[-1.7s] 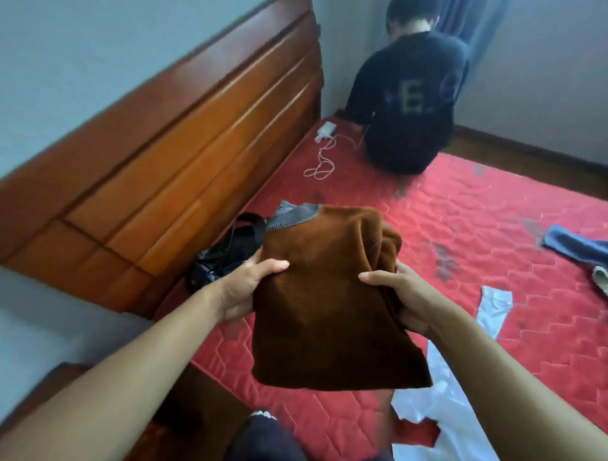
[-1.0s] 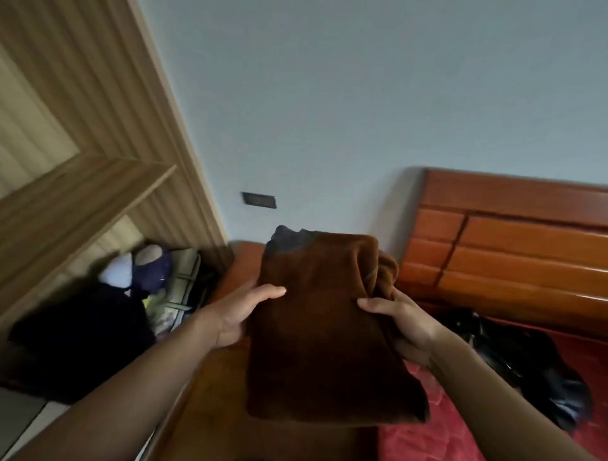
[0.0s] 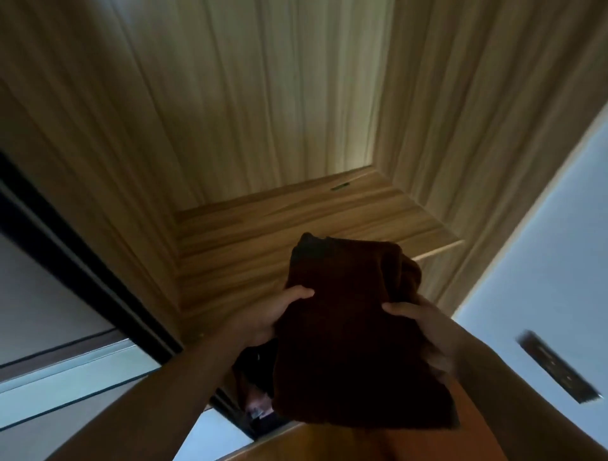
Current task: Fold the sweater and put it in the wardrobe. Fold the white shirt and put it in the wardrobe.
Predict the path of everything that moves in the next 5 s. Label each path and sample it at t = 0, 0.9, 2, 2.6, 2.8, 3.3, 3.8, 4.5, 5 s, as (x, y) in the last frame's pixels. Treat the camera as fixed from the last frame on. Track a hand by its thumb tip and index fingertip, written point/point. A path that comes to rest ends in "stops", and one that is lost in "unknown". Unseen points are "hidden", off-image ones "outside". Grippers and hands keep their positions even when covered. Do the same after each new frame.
brown sweater with gray collar: (353, 329) (234, 258) (216, 236) (218, 233) (216, 230) (215, 236) (215, 236) hidden hidden
left hand: (318, 292)/(319, 290) (231, 265)/(215, 250) (216, 251)/(197, 239) (210, 278)/(194, 242) (211, 264)/(188, 242) (222, 292)/(211, 285) outside unknown
right hand: (381, 311)/(376, 291) (246, 258)/(254, 238) (235, 250)/(233, 235) (242, 261)/(233, 235) (240, 249)/(235, 227) (255, 254)/(247, 245) (198, 423)/(190, 398) unknown

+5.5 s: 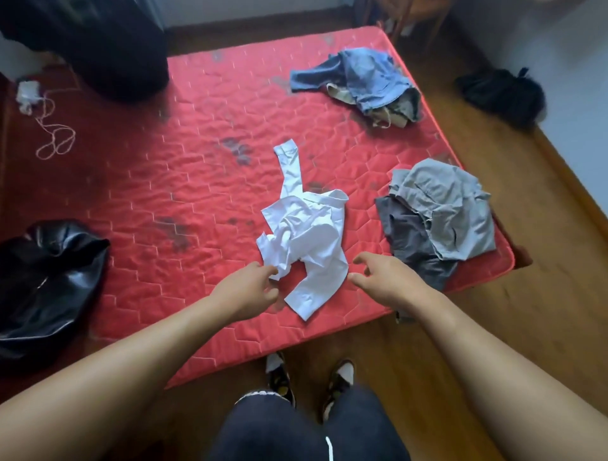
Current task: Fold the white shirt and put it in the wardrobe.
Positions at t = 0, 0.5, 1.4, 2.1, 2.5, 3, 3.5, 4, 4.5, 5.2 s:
white button-up shirt: (308, 233) (310, 227) (305, 244) (300, 246) (265, 190) (214, 134) (266, 254) (267, 254) (266, 250) (269, 257)
left hand: (277, 285)/(278, 273) (300, 244)/(297, 235) (286, 263)/(282, 259) (252, 253)/(253, 256) (162, 134)/(173, 131) (135, 106)/(132, 92) (258, 322)/(263, 316) (257, 278)/(262, 271) (214, 217)/(200, 194) (222, 228)/(213, 232)
right hand: (348, 272)/(352, 260) (334, 217)/(331, 205) (328, 270)/(330, 273) (312, 220)/(313, 224) (298, 105)/(298, 104) (284, 74)/(280, 78) (331, 276)/(331, 282) (288, 263)/(286, 261) (269, 191)/(266, 184) (269, 212)/(269, 211)

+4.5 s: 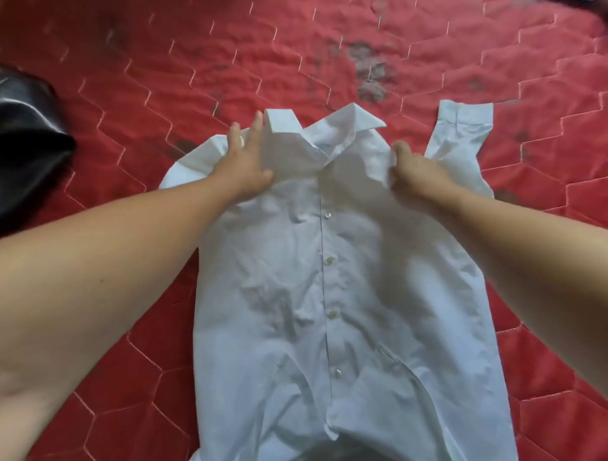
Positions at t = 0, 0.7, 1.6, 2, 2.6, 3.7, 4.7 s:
white button-up shirt: (334, 290) (335, 314) (342, 372) (339, 373) hidden hidden hidden
left hand: (266, 176)/(258, 117) (268, 207)/(250, 206) (300, 254)/(268, 251) (219, 206)/(233, 196) unknown
right hand: (398, 172)/(399, 153) (381, 216)/(381, 214) (383, 268)/(381, 272) (466, 199)/(428, 180) unknown

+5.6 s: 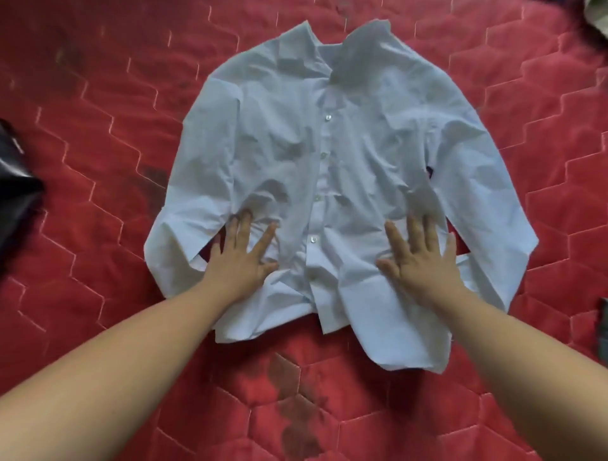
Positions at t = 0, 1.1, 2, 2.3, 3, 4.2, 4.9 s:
white button-up shirt: (325, 195) (322, 237) (321, 238) (322, 221) (323, 207) (329, 254) (332, 265)
left hand: (278, 261)/(271, 221) (173, 352)/(195, 329) (266, 403)/(296, 359) (253, 333)/(277, 314) (300, 320)/(281, 293) (229, 371)/(222, 353) (272, 374)/(270, 355)
right hand: (380, 258)/(389, 222) (472, 407)/(475, 404) (362, 401)/(351, 347) (394, 355)/(385, 328) (370, 318)/(361, 278) (445, 396)/(451, 381) (430, 398)/(425, 390)

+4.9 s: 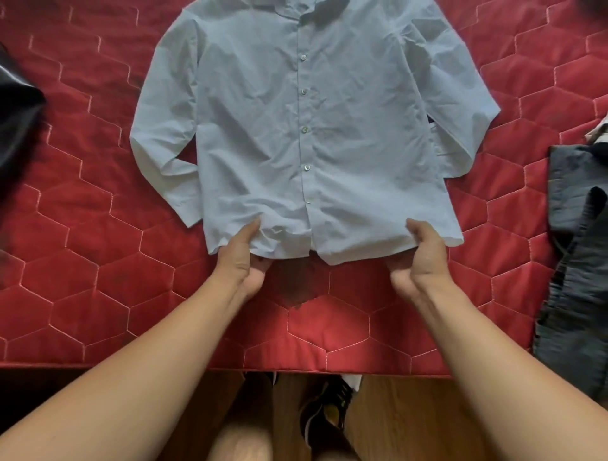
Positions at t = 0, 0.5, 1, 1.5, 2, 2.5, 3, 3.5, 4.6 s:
white button-up shirt: (310, 133) (309, 134) (308, 137) (308, 134) (306, 137) (332, 103) (314, 119) (310, 122) (308, 135)
left hand: (266, 224)/(264, 222) (280, 247)/(277, 247) (290, 278)/(292, 288) (284, 236)/(283, 201) (379, 163)/(381, 131) (437, 41)/(447, 90) (389, 127)/(392, 127) (391, 139)/(366, 136) (211, 170)/(194, 154)
right hand: (400, 221)/(396, 218) (359, 257)/(353, 258) (345, 280)/(342, 283) (350, 237)/(357, 198) (457, 143)/(482, 149) (450, 108)/(467, 104) (392, 155)/(393, 150) (361, 220)/(357, 194) (382, 202)/(408, 160)

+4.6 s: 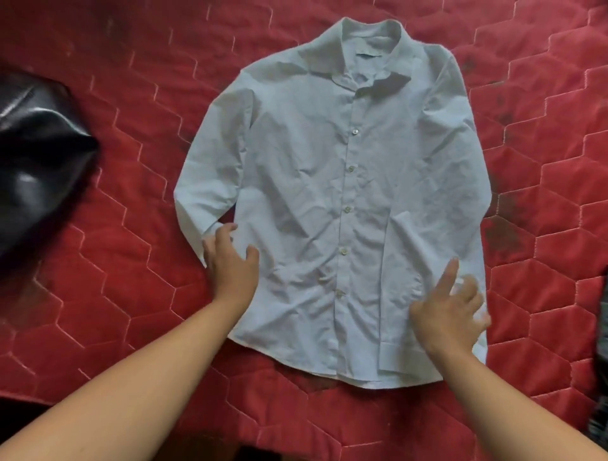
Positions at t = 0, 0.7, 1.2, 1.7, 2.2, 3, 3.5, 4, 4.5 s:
white button-up shirt: (350, 209) (334, 210) (345, 210) (353, 210) (353, 208) (351, 209) (354, 204) (348, 205) (348, 209)
left hand: (251, 248)/(237, 228) (199, 224)/(193, 222) (243, 217)/(243, 207) (274, 192)/(263, 164) (273, 160)/(286, 160) (255, 158)/(250, 127) (240, 131)/(238, 127) (289, 236)/(287, 199) (301, 302)/(299, 261)
right hand: (420, 301)/(454, 263) (173, 269)/(174, 234) (300, 286)/(296, 287) (346, 312)/(345, 311) (331, 316)/(312, 316) (324, 283)/(319, 279) (309, 218)/(315, 223) (315, 307)/(307, 301) (343, 310)/(342, 290)

